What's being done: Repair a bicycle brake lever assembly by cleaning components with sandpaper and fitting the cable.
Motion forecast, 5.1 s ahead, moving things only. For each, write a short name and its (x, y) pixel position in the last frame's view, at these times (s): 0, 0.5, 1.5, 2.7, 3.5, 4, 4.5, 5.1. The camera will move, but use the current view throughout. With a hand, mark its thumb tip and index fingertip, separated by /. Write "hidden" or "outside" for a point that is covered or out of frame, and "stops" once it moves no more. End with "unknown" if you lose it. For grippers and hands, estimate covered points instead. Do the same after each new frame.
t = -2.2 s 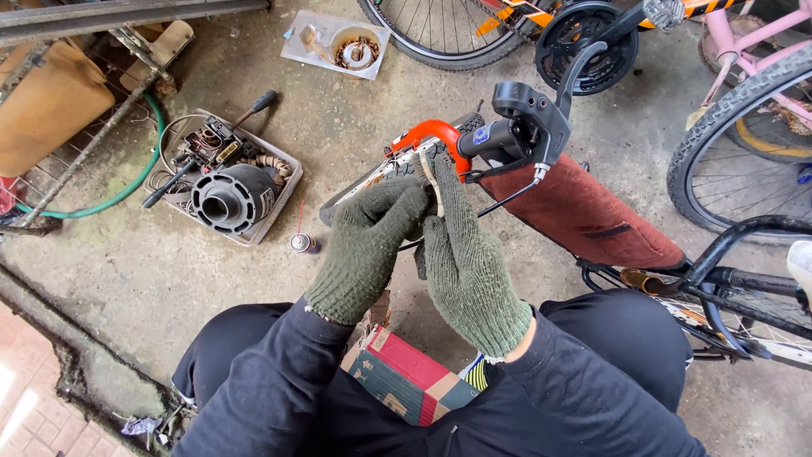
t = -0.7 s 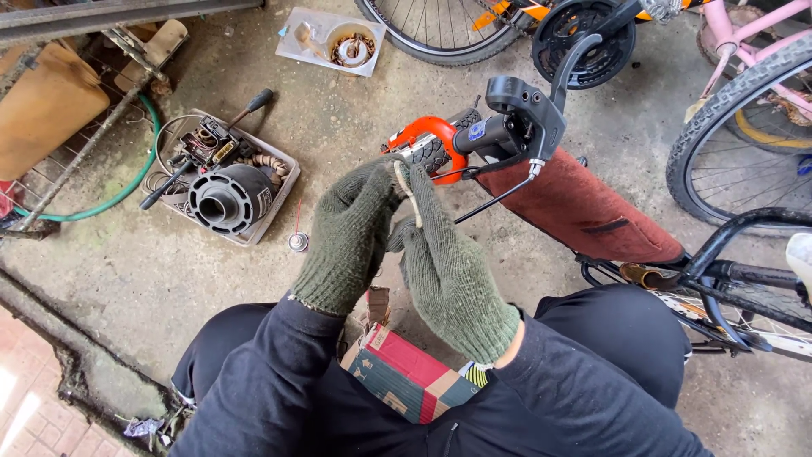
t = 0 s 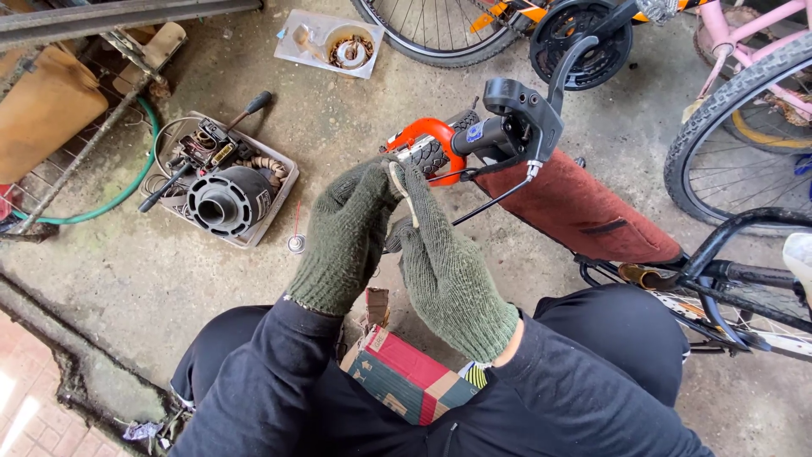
worn white and green toothbrush: (406, 196) (422, 183) (423, 185) (412, 191) (426, 183) (417, 188) (423, 187) (433, 183)
left hand: (400, 175)/(401, 172) (407, 173)/(427, 163) (416, 186)/(417, 182) (365, 160)/(378, 159) (415, 185)/(421, 190) (405, 172)/(414, 180) (412, 178)/(414, 182) (414, 196)/(427, 207)
right hand: (406, 258)/(408, 220) (418, 249)/(417, 222) (422, 241)/(414, 182) (416, 225)/(422, 168) (425, 217)/(422, 177) (416, 239)/(413, 182) (419, 239)/(422, 201) (427, 237)/(429, 200)

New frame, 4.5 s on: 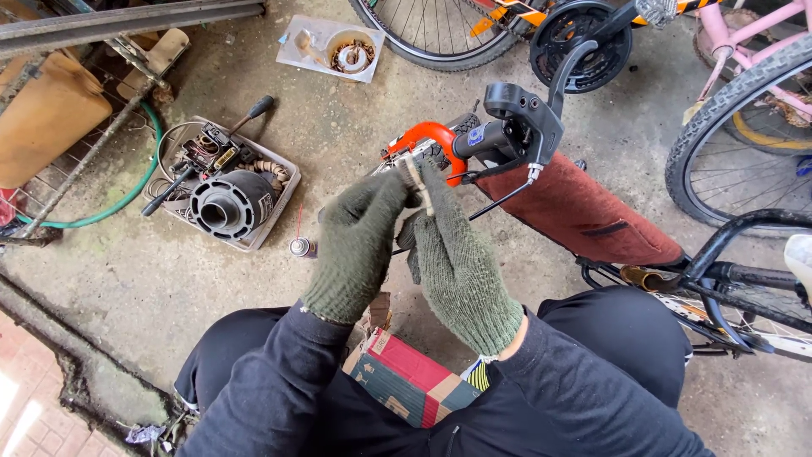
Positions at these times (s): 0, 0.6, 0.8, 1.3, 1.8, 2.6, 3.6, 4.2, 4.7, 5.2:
worn white and green toothbrush: (422, 188) (433, 185) (422, 192) (409, 201) (465, 209) (460, 212) (455, 208) (452, 213) (444, 217) (445, 211)
left hand: (412, 179)/(414, 183) (413, 197)/(427, 208) (419, 174)/(419, 172) (388, 195)/(386, 157) (422, 207)/(435, 202) (427, 213)/(431, 170) (429, 208)/(435, 177) (426, 210)/(436, 193) (448, 197)/(447, 174) (443, 194)/(446, 159)
right hand: (419, 240)/(422, 202) (427, 238)/(428, 201) (419, 241)/(417, 188) (421, 235)/(409, 178) (438, 208)/(451, 208) (447, 220)/(437, 184) (457, 234)/(435, 197) (452, 226)/(443, 259) (462, 224)/(440, 211) (464, 211)/(446, 208)

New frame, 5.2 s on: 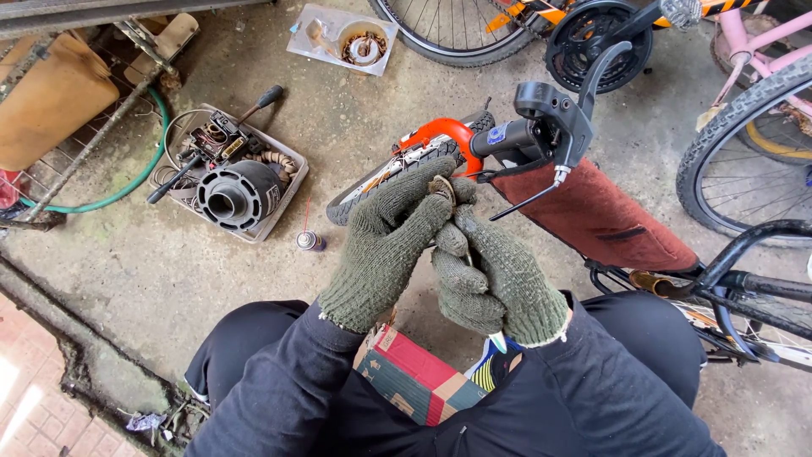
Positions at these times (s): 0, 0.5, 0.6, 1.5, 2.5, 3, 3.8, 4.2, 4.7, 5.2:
worn white and green toothbrush: (454, 213) (443, 200) (452, 202) (444, 205) (442, 196) (438, 202) (438, 202) (444, 197) (434, 204) (437, 203)
left hand: (455, 196)/(459, 160) (426, 186)/(440, 169) (439, 186)/(448, 172) (436, 178)/(438, 172) (427, 184)/(432, 178) (417, 183)/(419, 175) (420, 188)/(434, 180) (437, 196)/(437, 191) (412, 188)/(429, 171) (435, 181)/(439, 181)
right hand: (474, 213)/(455, 210) (447, 230)/(434, 207) (449, 230)/(434, 205) (449, 248)/(437, 221) (436, 242)/(431, 218) (423, 248)/(425, 220) (430, 235)/(424, 231) (432, 247)/(434, 216) (418, 252)/(422, 223) (430, 241)/(429, 222)

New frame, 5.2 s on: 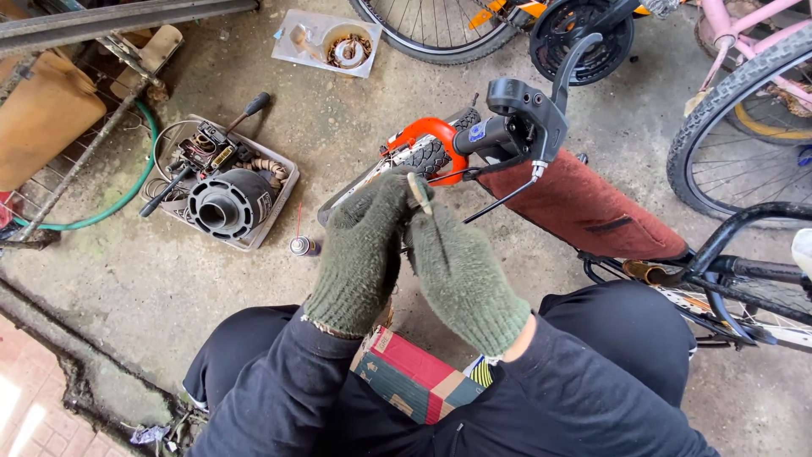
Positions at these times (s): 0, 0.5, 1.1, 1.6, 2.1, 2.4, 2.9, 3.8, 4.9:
worn white and green toothbrush: (424, 202) (470, 198) (458, 219) (464, 192) (433, 200) (425, 203) (427, 203) (427, 201) (424, 197)
small dark metal nut: hidden (417, 191) (418, 191) (419, 191) (402, 180) (393, 173) (397, 176) (382, 163) hidden
left hand: (417, 180)/(423, 179) (404, 198)/(428, 187) (428, 212)/(438, 175) (412, 201)/(421, 169) (411, 199)/(397, 156) (389, 189)/(373, 147) (391, 191)/(379, 150) (374, 172)/(357, 137) (387, 183)/(376, 148)
right hand: (418, 240)/(417, 221) (442, 216)/(449, 165) (443, 222)/(441, 193) (462, 213)/(452, 194) (435, 234)/(428, 216) (431, 250)/(423, 220) (429, 240)/(427, 224) (429, 233)/(437, 215) (430, 229)/(435, 209)

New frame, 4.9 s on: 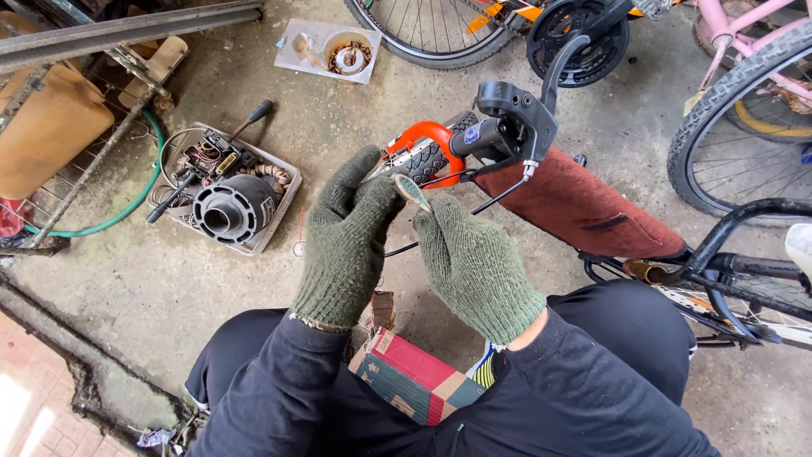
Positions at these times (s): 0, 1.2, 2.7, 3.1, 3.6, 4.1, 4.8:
worn white and green toothbrush: (420, 201) (433, 211) (421, 209) (437, 199) (445, 197) (410, 223) (440, 210)
small dark metal nut: hidden (397, 197) (397, 184) (391, 182) (382, 179) (374, 176) (398, 189)
left hand: (382, 188)/(371, 153) (404, 208)/(399, 179) (400, 192)/(407, 172) (413, 204)/(434, 214) (435, 204)/(437, 190) (361, 187)/(384, 166) (398, 196)/(400, 178)
right hand: (427, 232)/(432, 212) (439, 222)/(430, 243) (430, 240)/(427, 226) (428, 253)/(432, 207) (431, 242)/(439, 216) (413, 250)/(405, 254) (439, 238)/(430, 235)

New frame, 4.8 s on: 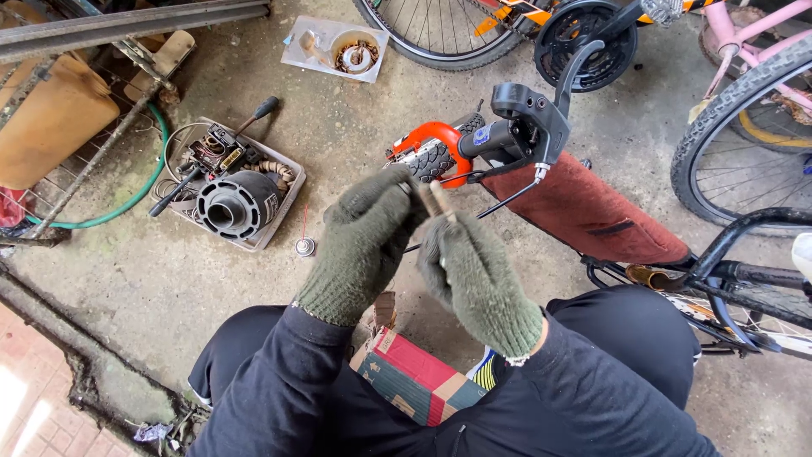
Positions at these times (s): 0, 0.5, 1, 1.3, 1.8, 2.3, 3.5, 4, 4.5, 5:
worn white and green toothbrush: (447, 209) (436, 210) (439, 211) (438, 208) (441, 210) (448, 206) (432, 206) (442, 200) (443, 196) (436, 193)
small dark metal nut: (407, 187) (411, 187) (415, 187) (418, 187) (417, 192) (429, 200) (416, 189) hidden hidden hidden
left hand: (407, 193)/(409, 175) (418, 195)/(412, 182) (418, 199)/(413, 188) (422, 195)/(413, 181) (418, 200)/(412, 184) (413, 205)/(427, 199) (423, 205)/(439, 169) (425, 204)/(434, 168) (418, 193)/(424, 170) (418, 198)/(411, 169)
right hand: (445, 236)/(436, 234) (424, 264)/(424, 250) (444, 232)/(433, 244) (437, 234)/(426, 244) (446, 237)/(438, 256) (454, 223)/(438, 253) (425, 259)/(412, 238) (442, 229)/(440, 210) (448, 218)/(448, 204) (444, 216)/(449, 204)

